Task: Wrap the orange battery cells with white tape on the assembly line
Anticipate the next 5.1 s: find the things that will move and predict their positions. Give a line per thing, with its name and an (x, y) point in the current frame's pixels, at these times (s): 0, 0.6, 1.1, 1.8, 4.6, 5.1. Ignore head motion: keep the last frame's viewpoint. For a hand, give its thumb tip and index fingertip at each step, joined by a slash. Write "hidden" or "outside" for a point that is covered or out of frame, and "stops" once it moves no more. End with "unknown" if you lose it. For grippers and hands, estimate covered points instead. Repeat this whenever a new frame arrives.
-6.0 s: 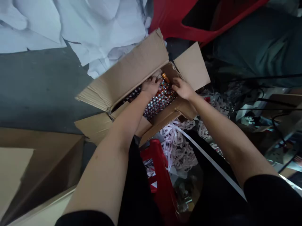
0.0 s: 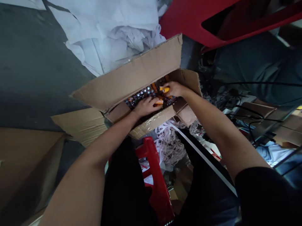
handful of orange battery cells: (165, 89) (195, 136) hidden hidden hidden hidden
handful of orange battery cells: (159, 102) (158, 100) (157, 100) (157, 97) (153, 100) (146, 100)
left hand: (157, 106)/(161, 105) (155, 104)/(160, 103) (156, 104)/(159, 102) (155, 104)/(160, 101) (157, 103)/(155, 103) (152, 99)/(149, 99)
right hand: (165, 97)/(164, 92) (192, 138)/(189, 133) unknown

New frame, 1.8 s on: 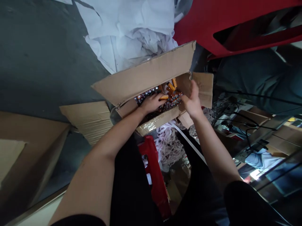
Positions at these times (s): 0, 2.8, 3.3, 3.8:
handful of orange battery cells: (163, 97) (160, 99) (154, 99) (158, 99)
left hand: (161, 104)/(165, 101) (163, 103)/(161, 102) (160, 98)/(157, 98) (165, 96)/(161, 99)

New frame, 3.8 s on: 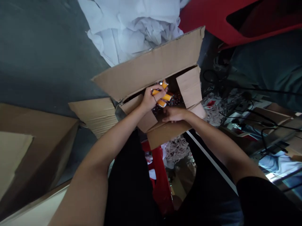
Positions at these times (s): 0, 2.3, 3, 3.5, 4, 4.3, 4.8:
large cardboard box: (159, 100) (174, 95) (161, 93) stops
left hand: (168, 91)/(164, 95) (189, 112)/(183, 117) (184, 102)/(186, 97) (180, 88)/(180, 81) (180, 95)/(177, 81) (178, 94)/(177, 88) (177, 97)/(178, 92)
right hand: (162, 121)/(162, 113) (193, 100)/(187, 95) (195, 91)/(192, 88) (189, 94)/(184, 88) (181, 94)/(178, 93) (183, 89)/(180, 87) (180, 98)/(179, 92)

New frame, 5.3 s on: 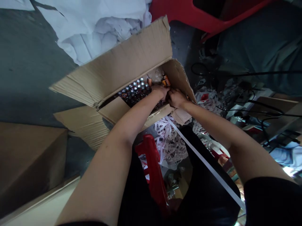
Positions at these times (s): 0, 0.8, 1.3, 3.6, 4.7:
handful of orange battery cells: hidden (164, 89) (163, 85) (160, 83) (151, 91)
left hand: (164, 102)/(170, 90) (164, 91)/(166, 88) (163, 102)/(166, 88) (162, 90)/(164, 83) (153, 101)/(147, 90)
right hand: (169, 100)/(169, 94) (166, 94)/(169, 93) (167, 96)/(168, 91) unknown

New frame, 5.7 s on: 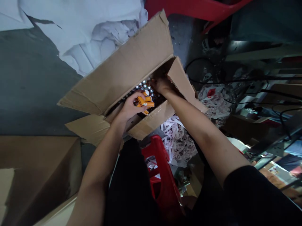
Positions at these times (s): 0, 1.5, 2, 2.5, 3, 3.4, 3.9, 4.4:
left hand: (149, 108)/(143, 101) (195, 125)/(195, 116) (154, 98)/(153, 94) (153, 104)/(153, 101) stops

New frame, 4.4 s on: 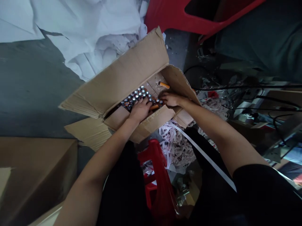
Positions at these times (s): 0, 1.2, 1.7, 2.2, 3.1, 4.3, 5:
large cardboard box: (142, 100) (142, 100) (142, 100) (142, 100) (143, 105) (140, 105) (140, 107)
handful of orange battery cells: (164, 85) (166, 95) (187, 99) (202, 102) hidden hidden hidden
orange battery cell: (154, 107) (154, 106) (192, 116) (200, 121) hidden hidden hidden
left hand: (151, 110)/(151, 106) (152, 109)/(149, 105) (180, 119)/(176, 120) (197, 124)/(195, 127) (171, 134)/(171, 133) (153, 149)/(156, 133) (150, 146)/(157, 133)

